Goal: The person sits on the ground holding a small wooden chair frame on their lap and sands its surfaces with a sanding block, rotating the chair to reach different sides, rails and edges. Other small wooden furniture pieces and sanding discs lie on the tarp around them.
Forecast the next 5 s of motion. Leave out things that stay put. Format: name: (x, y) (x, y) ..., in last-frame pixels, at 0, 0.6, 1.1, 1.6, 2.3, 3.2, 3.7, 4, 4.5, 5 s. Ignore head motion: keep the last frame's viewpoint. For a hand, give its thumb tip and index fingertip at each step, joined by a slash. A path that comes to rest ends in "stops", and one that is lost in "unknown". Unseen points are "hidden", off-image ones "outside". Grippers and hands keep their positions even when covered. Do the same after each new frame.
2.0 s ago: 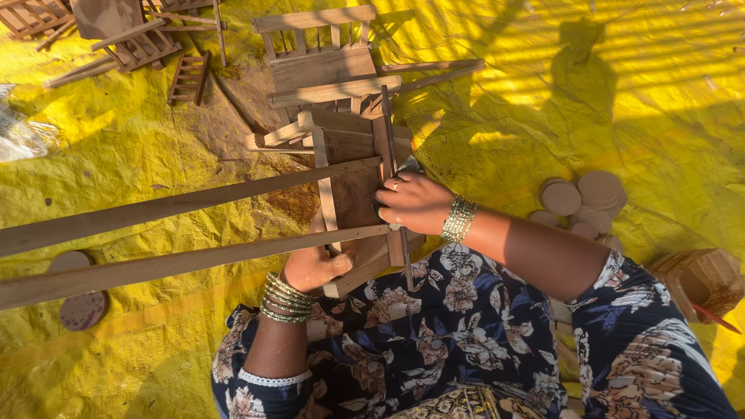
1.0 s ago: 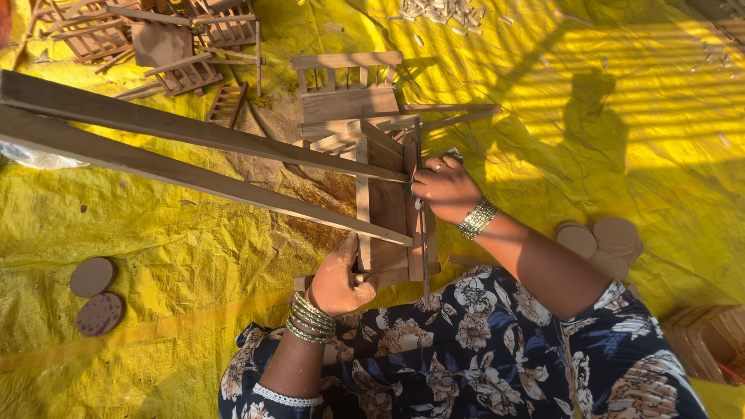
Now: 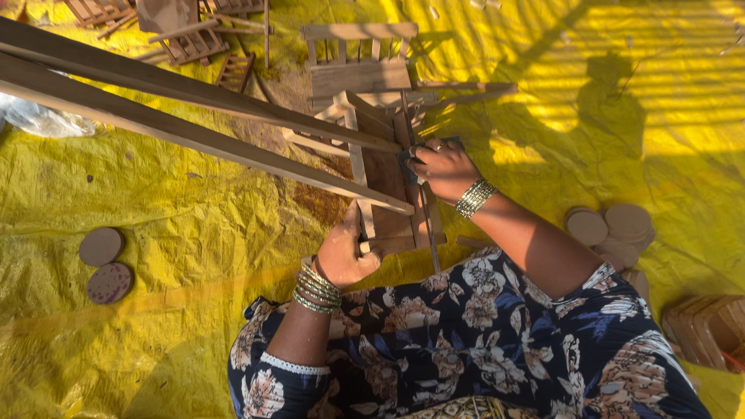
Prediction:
small wooden chair frame with two long rails: (380, 175) (379, 177) (395, 180) (417, 164) (399, 151) (414, 164) (421, 154) (450, 150) (455, 153) (446, 156)
gray sandpaper piece: (417, 163) (418, 169) (441, 164) (427, 182) (406, 203) (462, 194) (474, 197) (482, 191) (482, 238) (463, 229)
left hand: (375, 253)/(361, 199) (360, 252)/(348, 198) (368, 255)/(363, 209) (396, 245)/(386, 224) (390, 211)/(364, 187) (421, 233)/(388, 200) (429, 222)/(397, 186) (468, 210)/(444, 182) (466, 200)/(440, 187) (451, 194)/(427, 182)
right hand: (424, 176)/(412, 165) (422, 193)/(412, 195) (430, 207)/(424, 208) (430, 201)/(422, 186) (421, 214)/(402, 199) (476, 204)/(464, 194) (461, 219)/(452, 218) (473, 206)/(463, 201) (486, 232)/(481, 232) (479, 218)/(470, 225)

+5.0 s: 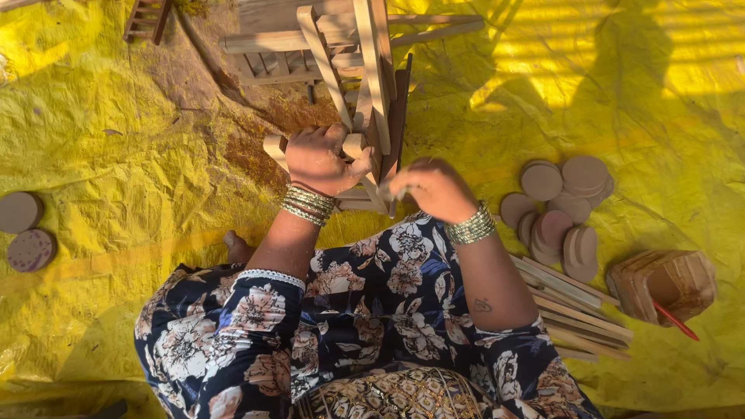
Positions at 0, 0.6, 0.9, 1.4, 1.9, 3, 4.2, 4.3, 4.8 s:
small wooden chair frame with two long rails: (363, 107) (361, 106) (366, 104) (351, 117) (346, 114) stops
gray sandpaper piece: (390, 190) (421, 133) (397, 158) (359, 176) (381, 143) (373, 155) (382, 147) (405, 131) (388, 148)
left hand: (371, 152)/(345, 138) (365, 151)/(337, 136) (368, 148)/(340, 136) (318, 150)/(298, 144) (313, 152)/(294, 137) stops
right hand: (408, 177)/(397, 185) (420, 139)/(417, 127) (409, 164)/(394, 149) (374, 180)/(357, 174) (368, 170)/(354, 165) (375, 153)/(364, 161) (390, 144)/(381, 144) (417, 130)/(411, 124) (396, 149)/(380, 142)

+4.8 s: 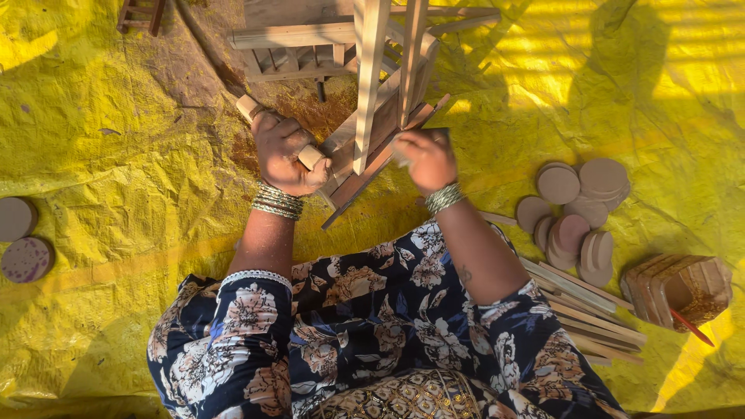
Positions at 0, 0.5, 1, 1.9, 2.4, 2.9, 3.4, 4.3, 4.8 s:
gray sandpaper piece: (405, 151) (405, 146) (385, 178) (414, 127) (419, 128) (427, 118) (412, 140) (432, 107) (394, 100)
left hand: (335, 158)/(310, 145) (333, 156)/(308, 143) (331, 155)/(307, 144) (332, 155)/(306, 144) (334, 157)/(311, 144) (335, 156)/(310, 142) (335, 157)/(310, 144) (336, 153)/(313, 140) (329, 169)/(304, 127)
right hand: (413, 152)/(397, 144) (402, 162)/(406, 138) (389, 168)/(394, 170) (413, 147)/(398, 146) (419, 143)/(404, 144) (440, 129)/(435, 117) (420, 149)/(404, 141) (422, 123)/(426, 102) (401, 120)/(379, 96)

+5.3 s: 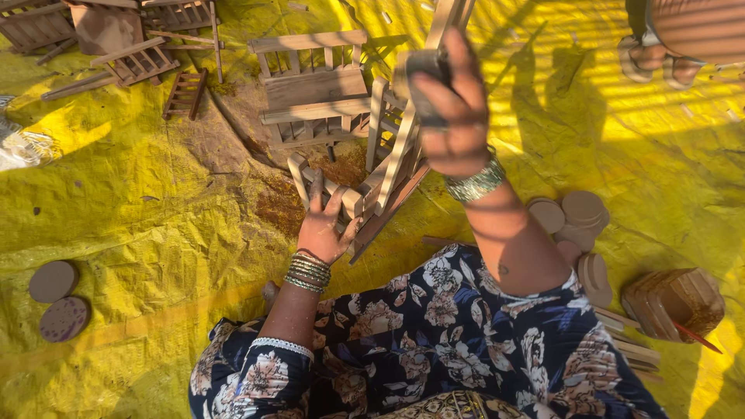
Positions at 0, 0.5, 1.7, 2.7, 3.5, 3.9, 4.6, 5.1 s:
small wooden chair frame with two long rails: (382, 169) (380, 173) (368, 178) (360, 178) (365, 174) stops
gray sandpaper piece: (424, 84) (405, 178) (384, 154) (389, 163) (384, 201) (375, 211) (374, 217) (380, 209)
left hand: (358, 218)/(344, 185) (360, 220)/(348, 184) (361, 212)/(344, 184) (337, 210)/(325, 181) stops
right hand: (431, 114)/(427, 91) (392, 183)/(411, 172) (385, 159)/(406, 137) (393, 179)/(404, 153) (391, 214)/(389, 197) (375, 214)/(374, 202) (381, 234)/(364, 222) (391, 214)/(376, 213)

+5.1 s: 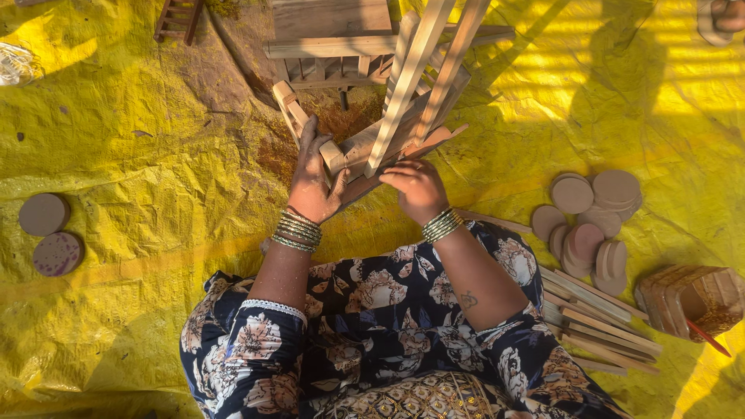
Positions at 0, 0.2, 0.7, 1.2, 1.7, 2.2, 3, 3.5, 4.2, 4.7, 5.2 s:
gray sandpaper piece: (392, 170) (407, 153) (393, 168) (387, 178) (398, 161) (400, 160) (406, 157) (455, 121) (426, 143) (474, 127) (447, 134)
right hand: (403, 177)/(388, 174) (421, 152)/(410, 144) (395, 171)/(387, 168) (395, 179)/(384, 174) (405, 167)/(395, 157) (404, 174)/(390, 162) (414, 162)/(402, 151) (454, 124)/(450, 112) (442, 156)/(426, 142) (480, 137)/(467, 122) (455, 143)/(441, 129)

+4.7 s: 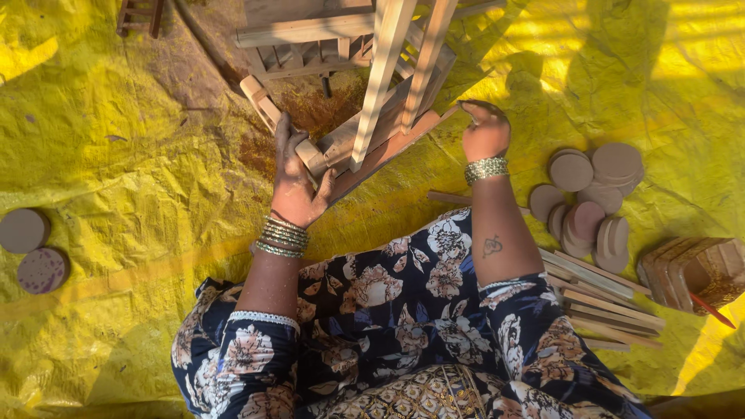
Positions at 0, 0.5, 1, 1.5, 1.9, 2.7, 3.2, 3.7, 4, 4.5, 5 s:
gray sandpaper piece: (466, 107) (437, 117) (428, 120) (423, 123) (421, 127) (394, 152) (386, 156) (390, 156) (413, 132) (379, 172) (346, 203)
right hand: (473, 118)/(459, 103) (446, 126)/(431, 113) (440, 130)/(424, 121) (432, 135)/(418, 128) (434, 137)/(420, 124) (396, 167)/(383, 157) (396, 169)/(381, 162) (395, 166)/(378, 160) (421, 140)/(418, 123) (386, 171)/(375, 160) (365, 204)/(345, 204)

